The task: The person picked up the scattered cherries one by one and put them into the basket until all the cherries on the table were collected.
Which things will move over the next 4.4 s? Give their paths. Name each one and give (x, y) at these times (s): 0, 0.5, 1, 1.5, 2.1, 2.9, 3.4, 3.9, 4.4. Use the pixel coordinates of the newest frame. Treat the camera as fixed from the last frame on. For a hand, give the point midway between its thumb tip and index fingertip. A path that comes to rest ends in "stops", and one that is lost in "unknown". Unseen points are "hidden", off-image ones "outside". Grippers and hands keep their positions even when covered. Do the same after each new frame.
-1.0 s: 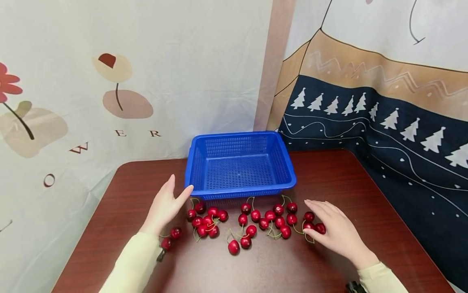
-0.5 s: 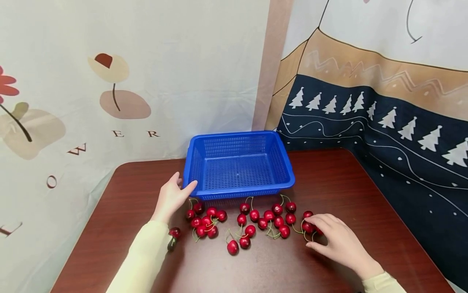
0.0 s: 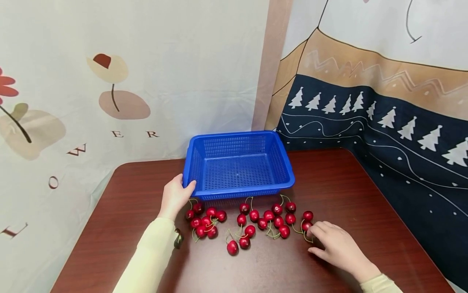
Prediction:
pair of red cherries: (309, 227) (309, 227) (308, 227) (309, 224) (315, 216) (286, 164) (273, 173) (268, 183) hidden
right hand: (303, 245) (305, 243) (305, 241) (305, 237) (310, 215) (283, 158) (266, 167) (263, 179) (263, 180)

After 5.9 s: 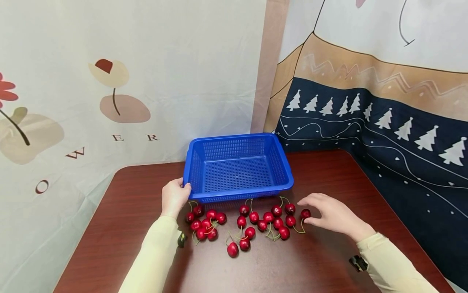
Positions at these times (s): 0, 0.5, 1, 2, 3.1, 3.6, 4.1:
pair of red cherries: (298, 218) (298, 218) (298, 218) (297, 219) (302, 213) (301, 189) (273, 160)
right hand: (296, 215) (297, 233) (296, 235) (297, 230) (306, 207) (306, 184) (278, 153)

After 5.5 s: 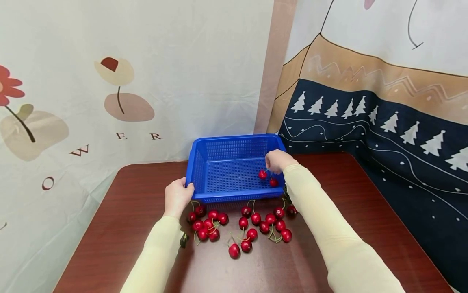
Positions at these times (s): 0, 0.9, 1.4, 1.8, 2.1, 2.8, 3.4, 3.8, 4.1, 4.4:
pair of red cherries: (286, 211) (286, 211) (286, 211) (286, 211) (286, 211) (286, 211) (286, 211) (287, 212) (290, 210) (300, 203)
right hand: (264, 170) (265, 160) (280, 156) (294, 163) (293, 178) (282, 199) (280, 201) (283, 203) (288, 201) (296, 193)

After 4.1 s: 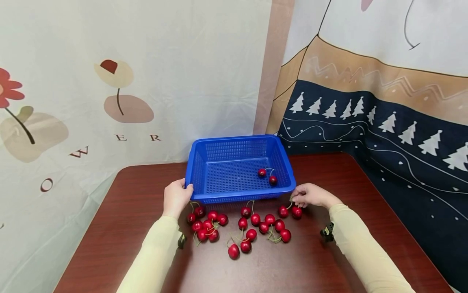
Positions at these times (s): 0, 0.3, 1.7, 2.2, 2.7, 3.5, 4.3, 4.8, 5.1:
pair of red cherries: (290, 211) (299, 203) (269, 161) (260, 177) (261, 184) stops
right hand: (287, 201) (295, 193) (267, 153) (257, 171) (258, 178) (260, 175) (265, 186) (265, 219) (265, 235)

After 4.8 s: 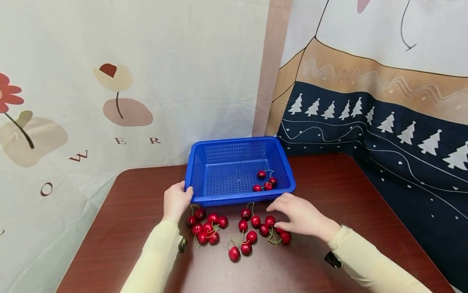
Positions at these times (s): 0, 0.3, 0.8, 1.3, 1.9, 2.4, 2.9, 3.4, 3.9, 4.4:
pair of red cherries: (278, 230) (278, 230) (278, 230) (273, 225) (274, 224) (272, 210) (262, 176) (256, 168) (258, 175) (258, 179)
right hand: (265, 220) (265, 237) (266, 244) (263, 239) (269, 227) (269, 203) (263, 169) (256, 163) (258, 171) (259, 176)

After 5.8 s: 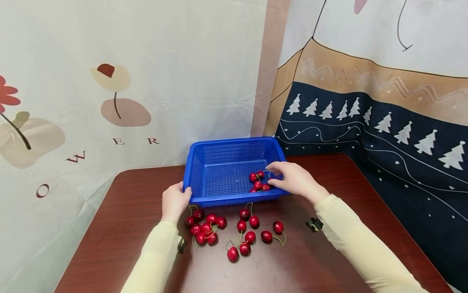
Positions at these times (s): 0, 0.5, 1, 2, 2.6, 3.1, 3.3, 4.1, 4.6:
pair of red cherries: (273, 233) (273, 233) (273, 233) (273, 233) (270, 234) (269, 222) (268, 215) (263, 174) (262, 171)
right hand: (262, 176) (271, 200) (273, 229) (275, 244) (276, 241) (278, 225) (277, 219) (271, 179) (270, 172)

